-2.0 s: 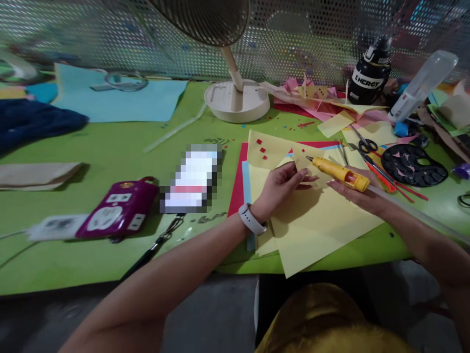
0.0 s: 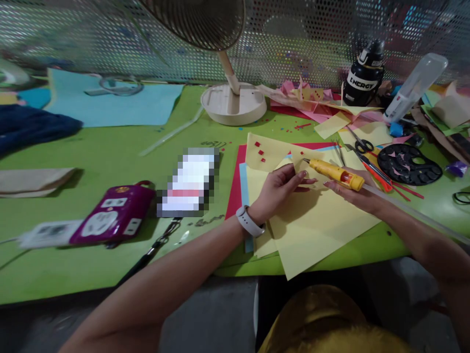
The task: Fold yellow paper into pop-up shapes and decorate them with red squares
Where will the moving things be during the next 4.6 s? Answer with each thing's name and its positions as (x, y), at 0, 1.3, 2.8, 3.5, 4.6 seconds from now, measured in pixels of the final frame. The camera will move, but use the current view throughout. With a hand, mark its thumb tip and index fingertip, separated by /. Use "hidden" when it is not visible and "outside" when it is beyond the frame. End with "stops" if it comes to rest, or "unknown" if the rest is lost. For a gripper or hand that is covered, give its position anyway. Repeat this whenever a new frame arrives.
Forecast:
yellow hot glue gun: (337, 174) (336, 174) (405, 170) (411, 169) (411, 169)
metal tweezers: (340, 155) (340, 155) (340, 155) (348, 155) (323, 111)
left hand: (311, 173)/(307, 175) (311, 173)/(305, 176) (312, 173)/(303, 176) (312, 171)/(305, 176) (309, 169)/(293, 183)
right hand: (325, 184)/(331, 185) (325, 185)/(331, 186) (416, 179)/(412, 162) (344, 158)/(335, 150) (312, 111)/(314, 120)

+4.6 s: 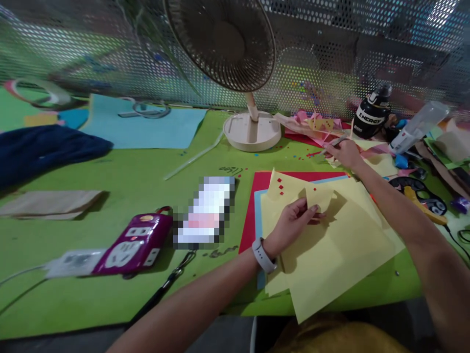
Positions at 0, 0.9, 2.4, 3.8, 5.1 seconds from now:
metal tweezers: (334, 144) (322, 141) (323, 140) (325, 141) (349, 186)
left hand: (323, 206)/(306, 216) (322, 206)/(314, 214) (323, 207)/(317, 213) (324, 208)/(312, 215) (322, 204)/(317, 204)
right hand: (323, 142)/(324, 149) (310, 140)/(309, 145) (312, 139)/(311, 145) (314, 138)/(313, 144) (340, 177)/(337, 184)

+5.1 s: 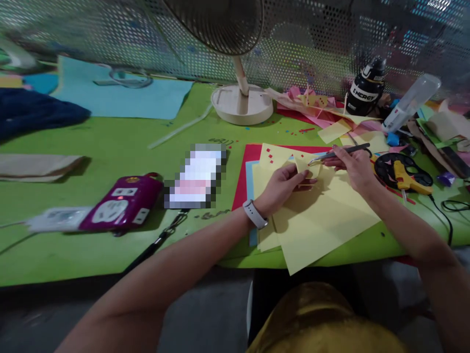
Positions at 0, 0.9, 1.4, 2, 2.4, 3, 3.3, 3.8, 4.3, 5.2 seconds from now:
metal tweezers: (339, 152) (345, 159) (344, 159) (343, 160) (346, 158) (345, 160) (348, 157) (346, 159) stops
right hand: (330, 144)/(328, 155) (333, 152)/(333, 155) (332, 154)/(334, 156) (333, 153)/(334, 156) (337, 150)/(338, 154) (334, 154)/(335, 156) (341, 148)/(339, 151) (335, 152)/(336, 155) stops

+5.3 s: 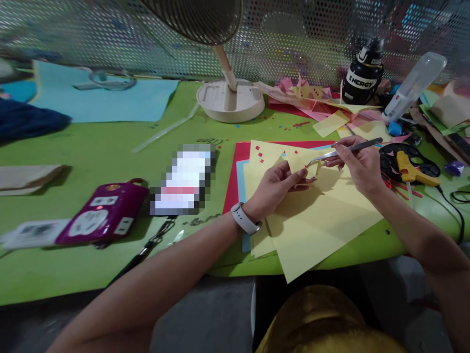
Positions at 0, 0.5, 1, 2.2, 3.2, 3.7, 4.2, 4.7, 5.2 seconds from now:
small folded yellow paper: (300, 162) (305, 165) (307, 168) stops
left hand: (310, 172)/(295, 177) (312, 175)/(301, 180) (314, 178)/(301, 181) (314, 178)/(309, 176) (313, 179)/(311, 173) (314, 178)/(306, 179) (314, 180)/(309, 176) (315, 180)/(312, 173) (314, 178)/(301, 180)
right hand: (333, 143)/(334, 145) (337, 140)/(338, 144) (334, 144)/(336, 147) (334, 143)/(335, 147) (337, 141)/(337, 145) (336, 142)/(336, 147) (337, 141)/(336, 146) (336, 141)/(335, 147) (344, 137)/(342, 143)

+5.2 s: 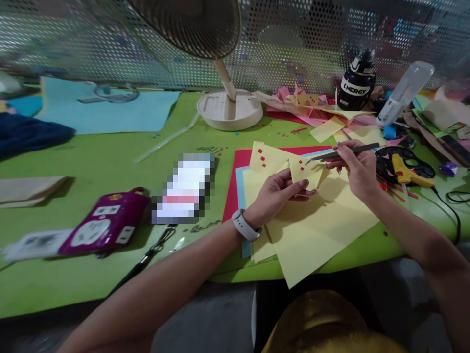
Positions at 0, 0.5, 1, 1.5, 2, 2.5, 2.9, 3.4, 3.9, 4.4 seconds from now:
metal tweezers: (342, 153) (369, 126) (351, 144) (340, 156) stops
right hand: (338, 142)/(337, 148) (353, 121)/(351, 123) unknown

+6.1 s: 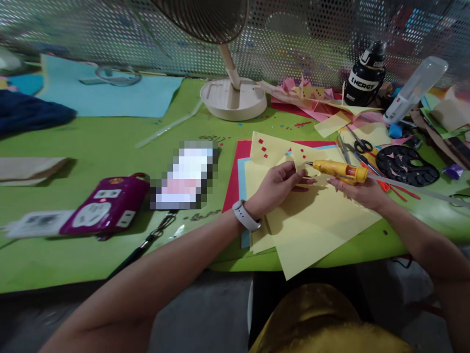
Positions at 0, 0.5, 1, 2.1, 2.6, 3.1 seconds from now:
right hand: (327, 181)/(325, 177) (326, 180)/(325, 177) (326, 180)/(324, 176) (325, 183)/(324, 177) (325, 182)/(328, 179) (385, 141)/(396, 124)

